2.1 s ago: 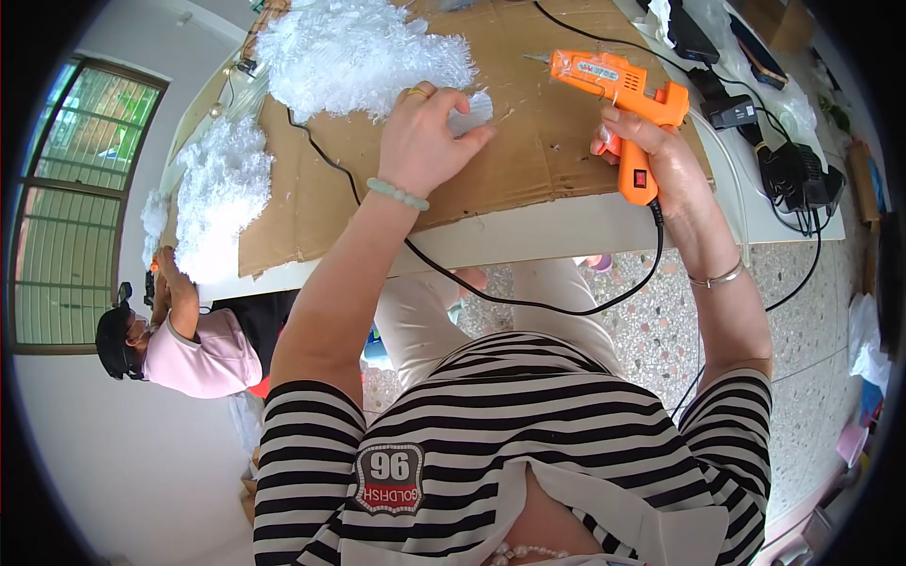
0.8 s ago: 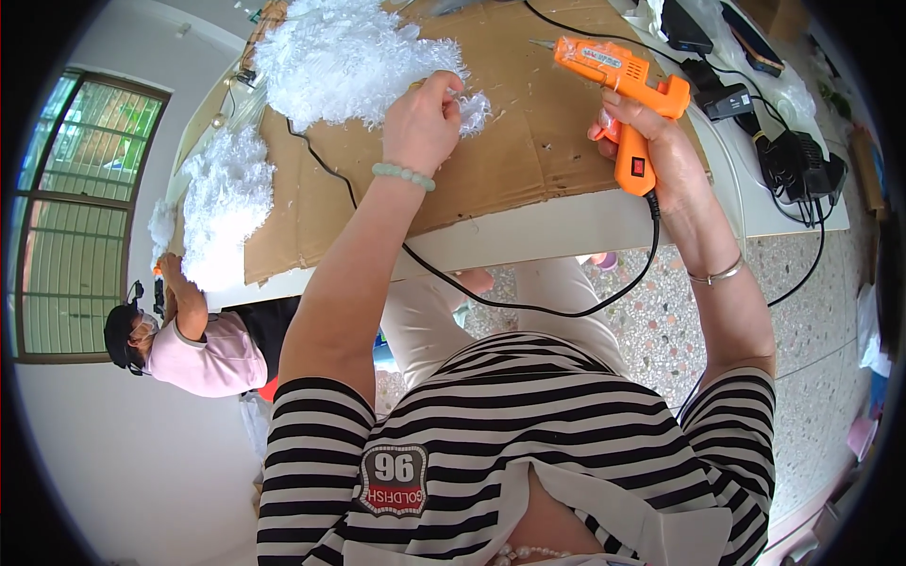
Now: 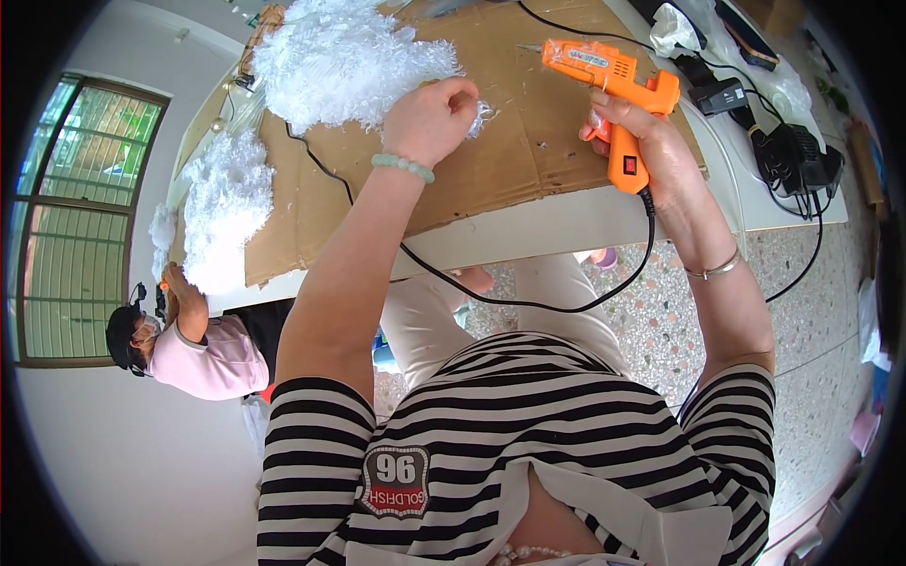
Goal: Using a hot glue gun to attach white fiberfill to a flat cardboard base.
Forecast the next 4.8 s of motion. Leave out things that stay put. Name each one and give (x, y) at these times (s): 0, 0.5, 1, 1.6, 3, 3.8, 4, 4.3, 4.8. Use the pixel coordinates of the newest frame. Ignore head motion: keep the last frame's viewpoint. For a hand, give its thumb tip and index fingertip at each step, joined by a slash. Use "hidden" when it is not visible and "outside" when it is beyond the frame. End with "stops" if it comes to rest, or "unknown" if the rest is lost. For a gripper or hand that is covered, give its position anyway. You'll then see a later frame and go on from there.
orange hot glue gun: (623, 88) (621, 90) (622, 90) (623, 89) (440, 74) (430, 80) (450, 47) (500, 24) (494, 30)
white fluffy wing-shaped piece: (477, 117) (477, 120) (474, 126) (462, 122) (423, 160) (417, 168) (419, 158) (399, 146) (192, 184)
left hand: (471, 105)/(471, 99) (461, 114)/(457, 113) (459, 121)/(476, 115) (434, 126)/(458, 110) (398, 145)/(410, 122) (394, 176)/(375, 168) (392, 174)/(372, 160) (371, 161)/(366, 126) (171, 192)/(172, 188)
right hand: (598, 100)/(593, 103) (597, 101)/(591, 102) (597, 102)/(591, 102) (601, 100)/(593, 101) (410, 81)/(408, 82) (408, 94)/(403, 97) (425, 58)/(418, 63) (480, 25)/(474, 26) (477, 30)/(472, 30)

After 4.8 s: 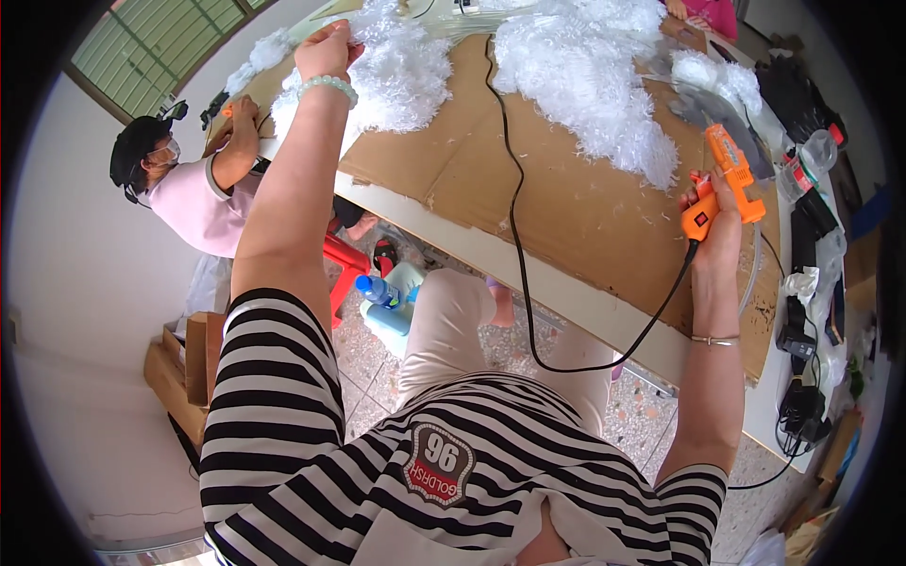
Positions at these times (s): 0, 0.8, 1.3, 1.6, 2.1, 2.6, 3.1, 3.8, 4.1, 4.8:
orange hot glue gun: (723, 181) (675, 171) (627, 204) (568, 171) (530, 162) (528, 167) (524, 165) (519, 176) (510, 173) (512, 174)
crumpled white tissue: (801, 284) (801, 284) (801, 284) (803, 275) (805, 259) outside outside (566, 555) (362, 557) hidden
left hand: (347, 24)/(348, 22) (588, 235)/(588, 201) (593, 256)/(606, 242) (556, 215)/(566, 208) (523, 208)/(538, 211) (526, 222)/(539, 218) (519, 224)/(533, 221) (516, 236)/(531, 225) (506, 231)/(520, 227) (516, 229)/(529, 224)
right hand: (715, 171)/(709, 164) (655, 173)/(639, 167) (605, 246)/(588, 232) (773, 236)/(771, 217) (817, 248)/(817, 246) unknown

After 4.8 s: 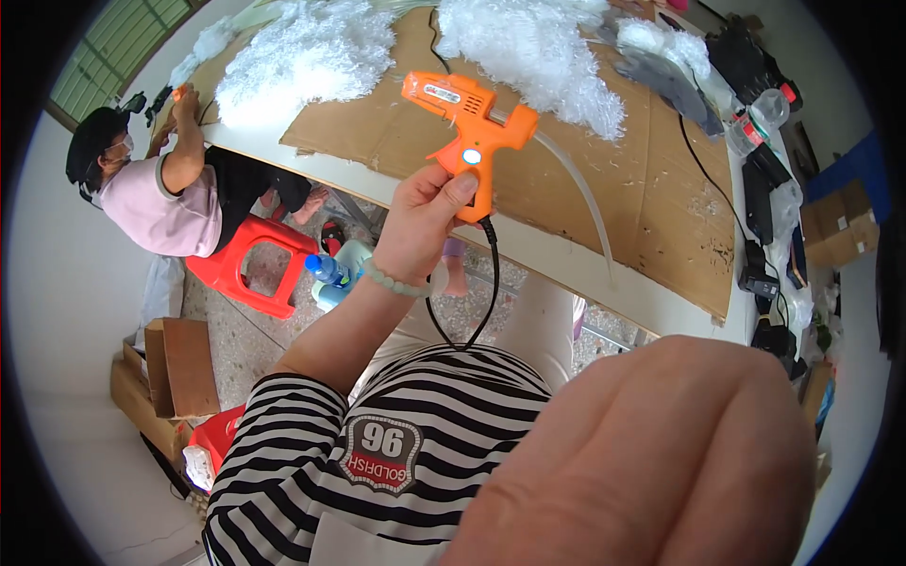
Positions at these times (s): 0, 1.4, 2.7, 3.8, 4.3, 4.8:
orange hot glue gun: (471, 125) (488, 117) (488, 126) (503, 134) (500, 137) (488, 134)
left hand: (477, 177)/(489, 174) (485, 175)/(498, 164) (483, 190)/(497, 179) (489, 193)/(501, 179) (491, 192)/(508, 177) (482, 190)/(499, 174)
right hand: (844, 412)/(818, 426) (769, 226)/(770, 223) (658, 515)/(692, 538) outside/(583, 545) outside outside/(510, 565)

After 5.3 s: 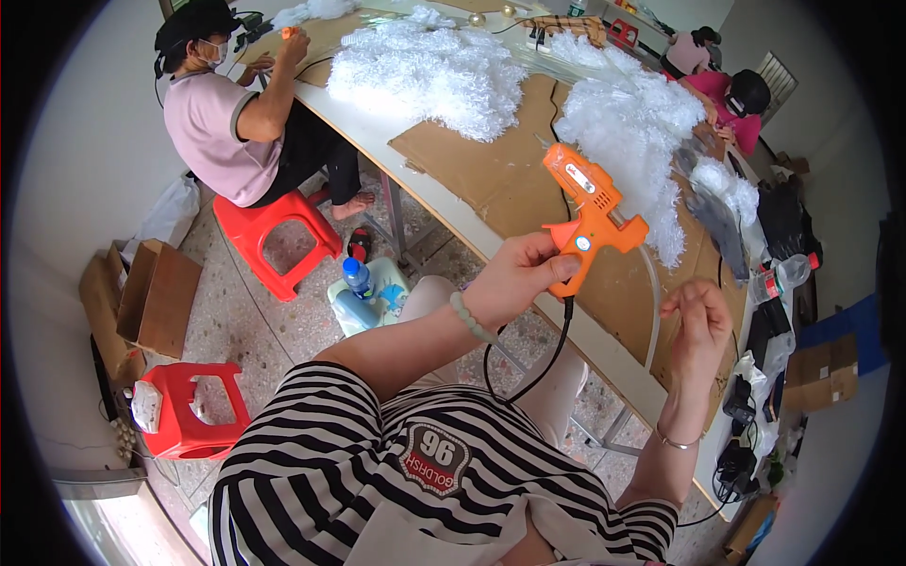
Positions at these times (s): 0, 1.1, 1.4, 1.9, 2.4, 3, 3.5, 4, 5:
orange hot glue gun: (593, 212) (649, 226) (648, 228) (670, 213) (662, 224) (651, 233) stops
bunch of white fluffy pieces: hidden hidden hidden hidden (472, 90) (474, 79) (468, 73) (475, 60) (401, 3)
left hand: (576, 260)/(587, 252) (623, 264)/(635, 269) (628, 275)/(645, 270) (645, 243)/(645, 260) (466, 133)/(506, 88) (464, 127)/(503, 108) (473, 105)/(503, 91) (488, 95)/(522, 89) outside
right hand: (692, 289)/(679, 296) (698, 278)/(688, 287) (694, 264)/(679, 281) (667, 222)/(635, 219) (665, 222)/(640, 226) (654, 231)/(629, 237) (651, 233)/(627, 238) (651, 233)/(627, 238) (657, 244)/(634, 248)

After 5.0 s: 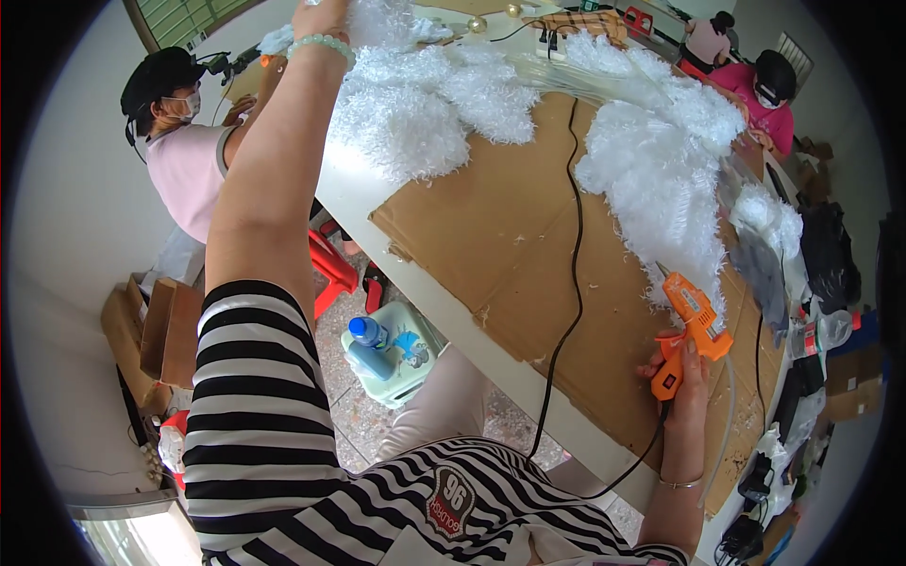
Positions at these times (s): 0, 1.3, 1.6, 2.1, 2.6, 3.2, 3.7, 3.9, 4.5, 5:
orange hot glue gun: (689, 323) (689, 326) (688, 326) (688, 324) (684, 320) (762, 356) (749, 382) (756, 387) (762, 387) (766, 387)
bunch of white fluffy pieces: (377, 23) (349, 90) (377, 75) (382, 71) hidden hidden hidden hidden hidden hidden
white fluffy wing-shaped piece: hidden hidden hidden hidden hidden (709, 329) (718, 333) (732, 328) (658, 351) (687, 394)
left hand: outside/(336, 0) (328, 78)/(312, 86) (363, 94)/(360, 80) (340, 71)/(342, 65) (236, 39)/(255, 28) (641, 247)/(653, 238) (693, 318)/(702, 315) (723, 303)/(730, 299) (660, 291)/(667, 275) (698, 370)/(704, 355)
right hand: (694, 337)/(667, 333) (691, 335)/(665, 330) (689, 336)/(664, 330) (689, 330)/(664, 326) (683, 324)/(659, 326) (760, 360)/(740, 341) (746, 380)/(734, 371) (752, 383)/(742, 374) (761, 383)/(752, 371) (769, 390)/(760, 371)

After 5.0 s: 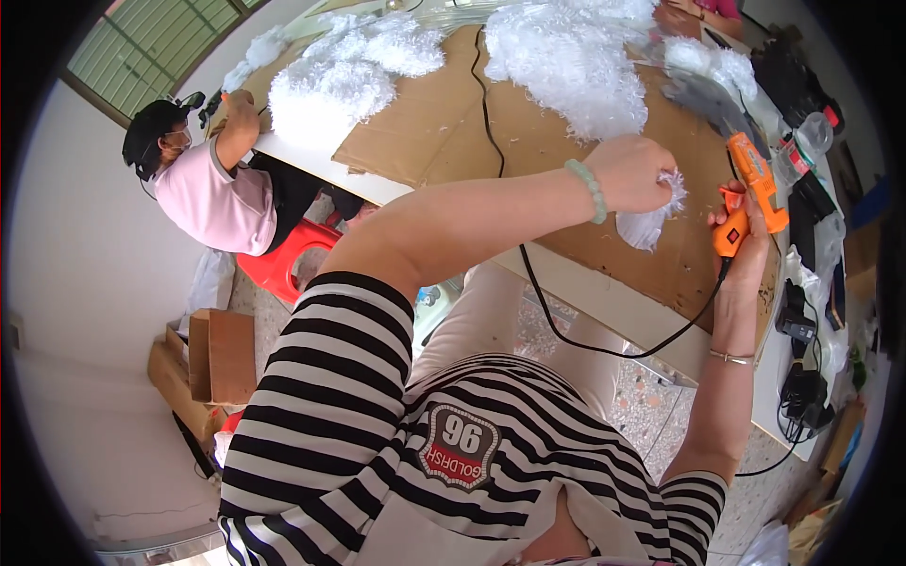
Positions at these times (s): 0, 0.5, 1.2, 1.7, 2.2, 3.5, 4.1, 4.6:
orange hot glue gun: (749, 191) (763, 202) (710, 197) (712, 190) (727, 196) (774, 214) (772, 219) (765, 216)
white fluffy wing-shaped piece: (651, 209) (645, 207) (628, 201) (643, 198) (653, 208) (656, 201) stops
clear plastic wing-shaped cutout: hidden hidden hidden hidden hidden (742, 136) (710, 126) (696, 115)
left hand: (658, 188)/(661, 176) (630, 162)/(622, 163) (600, 162)/(592, 161) (615, 214)/(620, 206) (616, 211)/(633, 190) (731, 147)/(736, 145) (700, 117)/(701, 109) (671, 83)/(668, 76)
right hand: (751, 192)/(735, 179) (769, 200)/(751, 189) (710, 195)/(692, 180) (709, 188)/(690, 176) (724, 196)/(711, 180) (774, 212)/(758, 202) (769, 209)/(763, 198) (762, 206)/(755, 196)

